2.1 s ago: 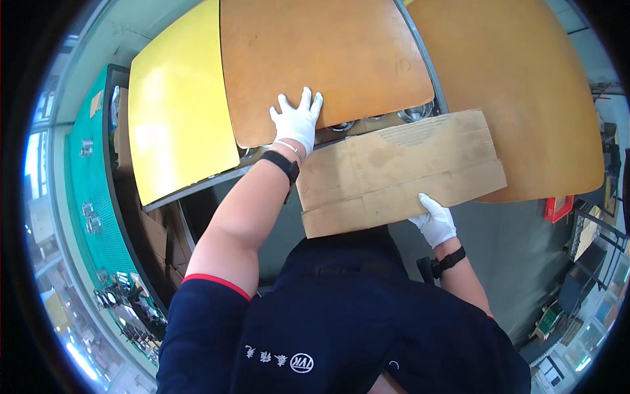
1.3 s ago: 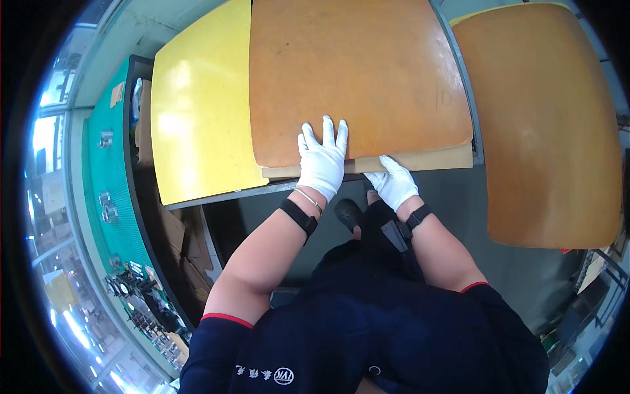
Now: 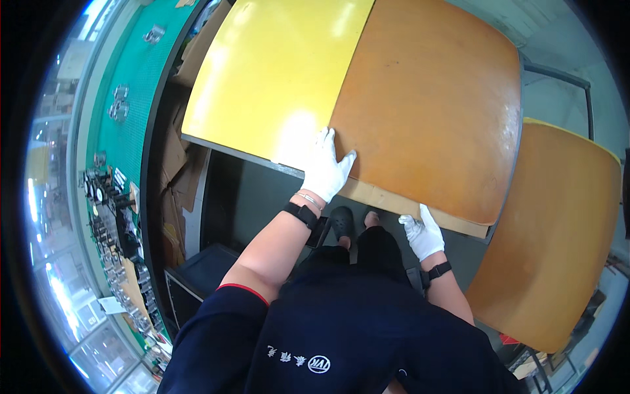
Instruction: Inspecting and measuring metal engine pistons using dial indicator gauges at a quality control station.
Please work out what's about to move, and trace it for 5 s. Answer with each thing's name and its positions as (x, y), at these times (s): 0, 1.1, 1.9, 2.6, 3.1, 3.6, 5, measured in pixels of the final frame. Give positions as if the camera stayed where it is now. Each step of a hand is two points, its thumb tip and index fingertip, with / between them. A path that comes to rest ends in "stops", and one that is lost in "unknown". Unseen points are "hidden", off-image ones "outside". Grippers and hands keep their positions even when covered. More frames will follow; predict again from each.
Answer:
orange-brown cover board: (433, 113) (436, 106) (425, 101) (431, 95) (430, 92) (424, 97) (422, 82)
left hand: (349, 153)/(329, 130) (344, 204)/(347, 177) (337, 184)/(342, 174) (358, 159)/(330, 134) (355, 167)/(327, 140) (361, 199)/(348, 158) (340, 184)/(344, 148)
right hand: (425, 207)/(414, 204) (504, 185)/(510, 187) (491, 187)/(499, 185) (495, 186)/(501, 195) (493, 190)/(500, 202) (483, 170)/(500, 148) (385, 200)/(388, 159)

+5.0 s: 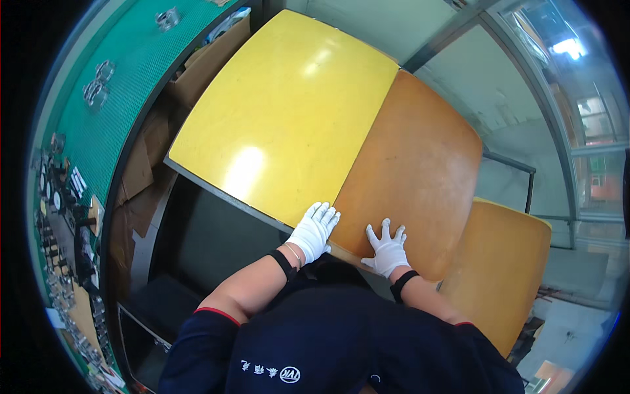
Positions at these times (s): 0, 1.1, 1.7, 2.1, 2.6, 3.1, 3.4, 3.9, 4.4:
silver metal piston: hidden hidden (67, 288) (67, 288) (67, 288) (69, 293) hidden (58, 247) (56, 236)
left hand: (329, 245)/(337, 214) (232, 271)/(201, 244) (103, 334)/(95, 323) unknown
right hand: (365, 260)/(370, 227) (249, 345)/(241, 325) (156, 321)/(170, 308) (138, 274)/(151, 271) (66, 236)/(73, 238) (58, 238)/(60, 239) (59, 273)/(46, 255) (72, 250)/(53, 233) (74, 243)/(80, 220)

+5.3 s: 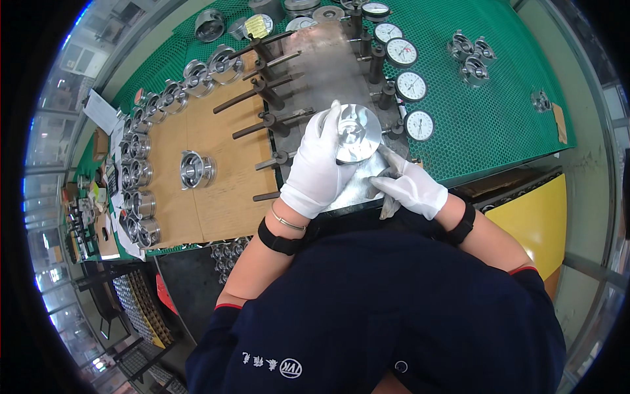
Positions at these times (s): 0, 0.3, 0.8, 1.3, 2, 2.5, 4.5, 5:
silver metal piston: (354, 133) (363, 151) (497, 109) (494, 76) (498, 76) (498, 76) hidden hidden
silver metal piston: (196, 169) (196, 169) (196, 169) (196, 189) (350, 165) (358, 143) (514, 103) hidden
left hand: (360, 160)/(338, 101) (356, 162)/(346, 122) (201, 187)/(182, 172) (201, 199)/(194, 194) (319, 180)/(317, 155) (359, 168)/(346, 112) (322, 311)/(315, 314) (302, 347)/(301, 349)
right hand: (373, 182)/(380, 145) (381, 177)/(389, 133) (499, 119)/(493, 115) (499, 84)/(490, 83) (362, 195)/(343, 119) (389, 185)/(382, 146) (509, 112)/(507, 105) (442, 215)/(440, 207)

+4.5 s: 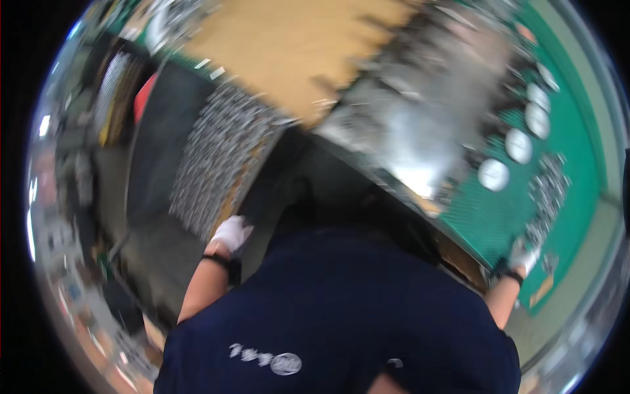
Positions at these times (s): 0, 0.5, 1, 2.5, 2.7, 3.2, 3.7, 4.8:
bunch of silver pistons: hidden (238, 205) (238, 205) (212, 240) (197, 241) (164, 194) (235, 8) hidden
bunch of silver pistons: hidden (246, 181) (246, 181) (225, 203) (174, 182) (287, 10) outside hidden
left hand: (253, 226)/(244, 223) (207, 240)/(205, 241) (222, 226)/(225, 222) (222, 240)/(220, 232) (210, 245)/(209, 232) (172, 207)/(170, 191) (226, 18)/outside (206, 237)/(204, 230)
right hand: (526, 236)/(530, 230) (410, 245)/(414, 238) (204, 149)/(202, 141) (225, 202)/(227, 200) (184, 195)/(186, 184) (285, 11)/(309, 3) outside (265, 11)/outside

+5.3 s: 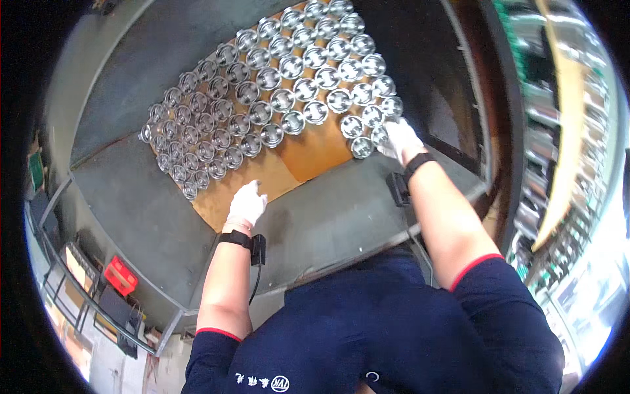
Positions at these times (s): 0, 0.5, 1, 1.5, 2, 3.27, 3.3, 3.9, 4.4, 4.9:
bunch of silver pistons: (299, 106) (299, 106) (305, 104) (308, 129) (246, 232) (551, 59) stops
bunch of silver pistons: (367, 132) (364, 136) (373, 137) (375, 142) (490, 205) (573, 179) stops
silver metal piston: hidden hidden hidden hidden hidden (568, 234) (568, 234) (556, 216) (540, 323) (550, 305)
left hand: (265, 196)/(257, 183) (309, 128)/(296, 104) (316, 114)/(306, 99) (318, 135)/(309, 123) (265, 237)/(258, 207) (611, 202)/(628, 177) unknown
right hand: (386, 126)/(383, 123) (354, 134)/(365, 130) (356, 134)/(381, 132) (375, 138)/(383, 131) (483, 225)/(493, 184) (545, 279)/(554, 260) (544, 278)/(554, 259) (541, 221)/(544, 208) (522, 326)/(530, 305) (525, 304)/(527, 292)

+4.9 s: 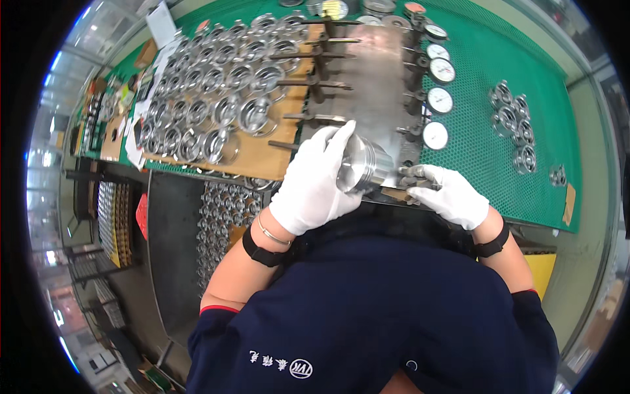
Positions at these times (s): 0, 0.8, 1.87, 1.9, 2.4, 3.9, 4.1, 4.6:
silver metal piston: (362, 164) (380, 123) (383, 118) (385, 117) (513, 149) (503, 138) stops
silver metal piston: (220, 146) (220, 146) (220, 146) (220, 146) (223, 116) (370, 144) (378, 135) (378, 128)
left hand: (352, 190)/(353, 125) (371, 148)/(380, 100) (369, 141)/(380, 95) (368, 140)/(378, 96) (243, 127)/(228, 104) (360, 162)/(368, 107) (367, 155)/(379, 101) (371, 144)/(380, 94)
right hand: (408, 193)/(403, 178) (379, 176)/(395, 151) (380, 169)/(401, 143) (379, 171)/(400, 142) (511, 166)/(508, 158) (380, 176)/(400, 134) (380, 178)/(395, 153) (381, 170)/(398, 147)

